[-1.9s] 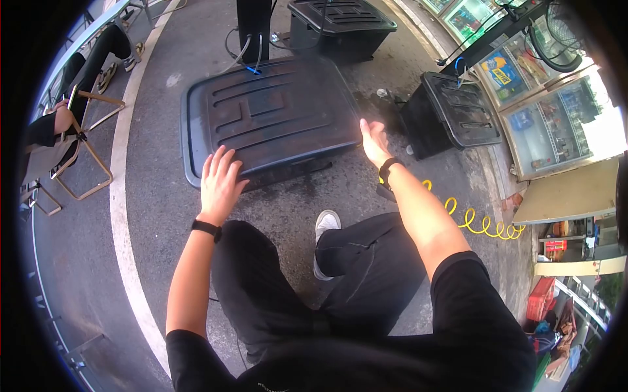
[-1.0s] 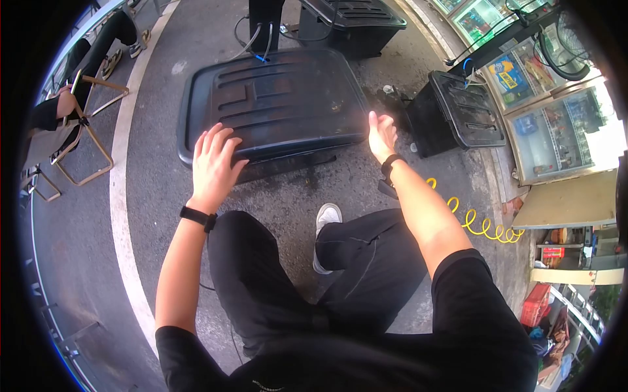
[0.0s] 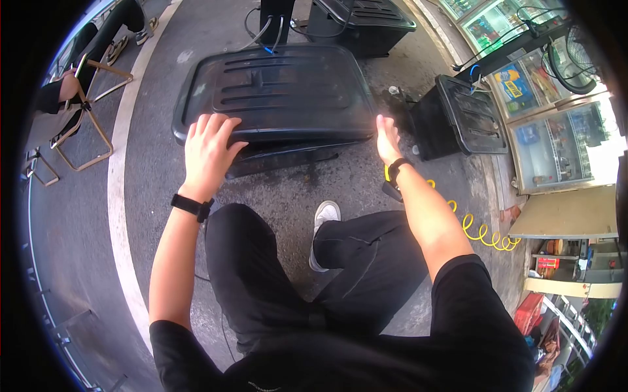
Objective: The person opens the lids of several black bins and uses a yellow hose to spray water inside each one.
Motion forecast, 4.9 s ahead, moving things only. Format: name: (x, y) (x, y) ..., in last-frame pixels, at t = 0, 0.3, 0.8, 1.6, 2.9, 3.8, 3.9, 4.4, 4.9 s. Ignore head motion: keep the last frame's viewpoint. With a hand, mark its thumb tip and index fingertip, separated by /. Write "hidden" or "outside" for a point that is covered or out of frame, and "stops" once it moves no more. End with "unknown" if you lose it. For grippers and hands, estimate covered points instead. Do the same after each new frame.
black plastic bin lid: (275, 93) (274, 91) (279, 88) (294, 64) (266, 68) (258, 70) (257, 71) (259, 68) (292, 73)
yellow coiled hose with spray nozzle: (453, 209) (454, 209) (454, 209) (447, 203) (425, 174) (415, 168) (414, 167) (427, 187) (440, 199)
left hand: (240, 143)/(236, 120) (238, 139)/(233, 116) (236, 134)/(231, 110) (233, 81)/(224, 60) (234, 88)/(223, 66) (233, 89)/(223, 67) (233, 88)/(223, 66) (233, 88)/(223, 66) (237, 102)/(229, 79)
right hand: (380, 116)/(380, 122) (382, 119)/(380, 122) (379, 126)/(379, 126) (351, 131)/(361, 130) (316, 131)/(317, 129) (295, 126)/(296, 126) (292, 126)/(295, 126) (305, 122)/(309, 126) (335, 124)/(343, 124)

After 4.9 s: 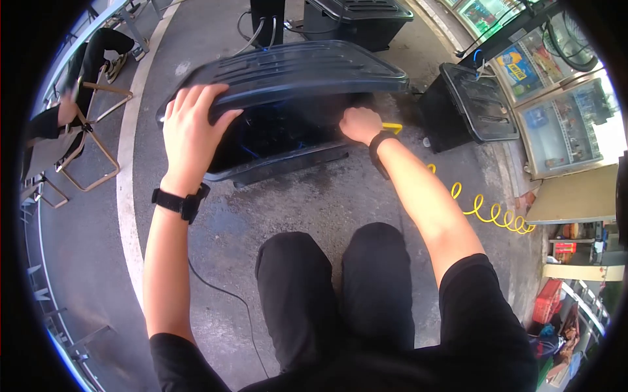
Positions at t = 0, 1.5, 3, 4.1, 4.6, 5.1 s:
black plastic bin lid: (289, 73) (299, 38) outside (308, 19) (306, 29) (295, 41)
yellow coiled hose with spray nozzle: (456, 192) (437, 164) (442, 164) (440, 163) (439, 163) (434, 162)
left hand: (235, 109)/(224, 86) (179, 76)/(194, 63) outside (213, 35)/(226, 29) (218, 56)/(234, 39) (210, 77)/(223, 60)

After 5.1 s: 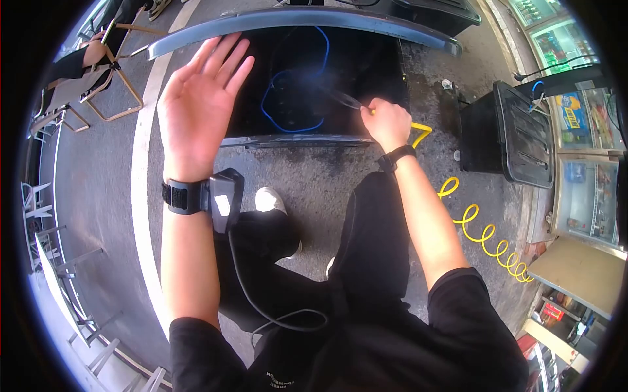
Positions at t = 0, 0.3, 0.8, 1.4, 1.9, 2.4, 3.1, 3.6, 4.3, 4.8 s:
black plastic bin lid: (306, 20) (306, 18) (311, 18) (311, 30) (329, 8) (332, 3) (334, 8) (338, 8) (328, 8) (325, 7)
yellow coiled hose with spray nozzle: (449, 188) (450, 189) (450, 189) (448, 189) (454, 188) (457, 187) (461, 188) (463, 188) (458, 187) (457, 187)
left hand: (193, 60)/(222, 34) (196, 61)/(223, 30) (189, 57)/(223, 22) (190, 58)/(223, 20) (188, 57)/(223, 19) (187, 55)/(221, 16) (192, 59)/(222, 21) stops

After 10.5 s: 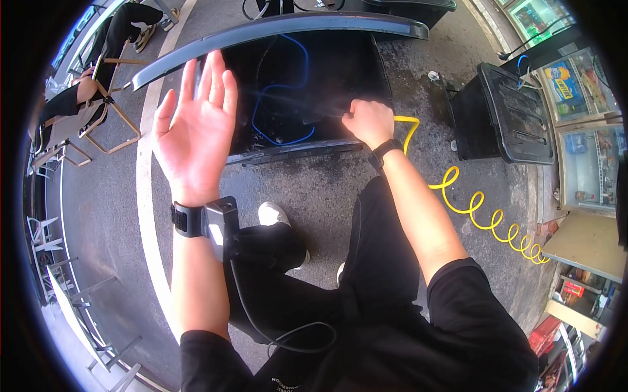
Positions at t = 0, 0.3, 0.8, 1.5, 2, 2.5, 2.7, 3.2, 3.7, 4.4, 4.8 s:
right hand: (349, 114)/(357, 114) (349, 115)/(357, 115) (349, 115)/(357, 114) (358, 98)/(367, 101) unknown

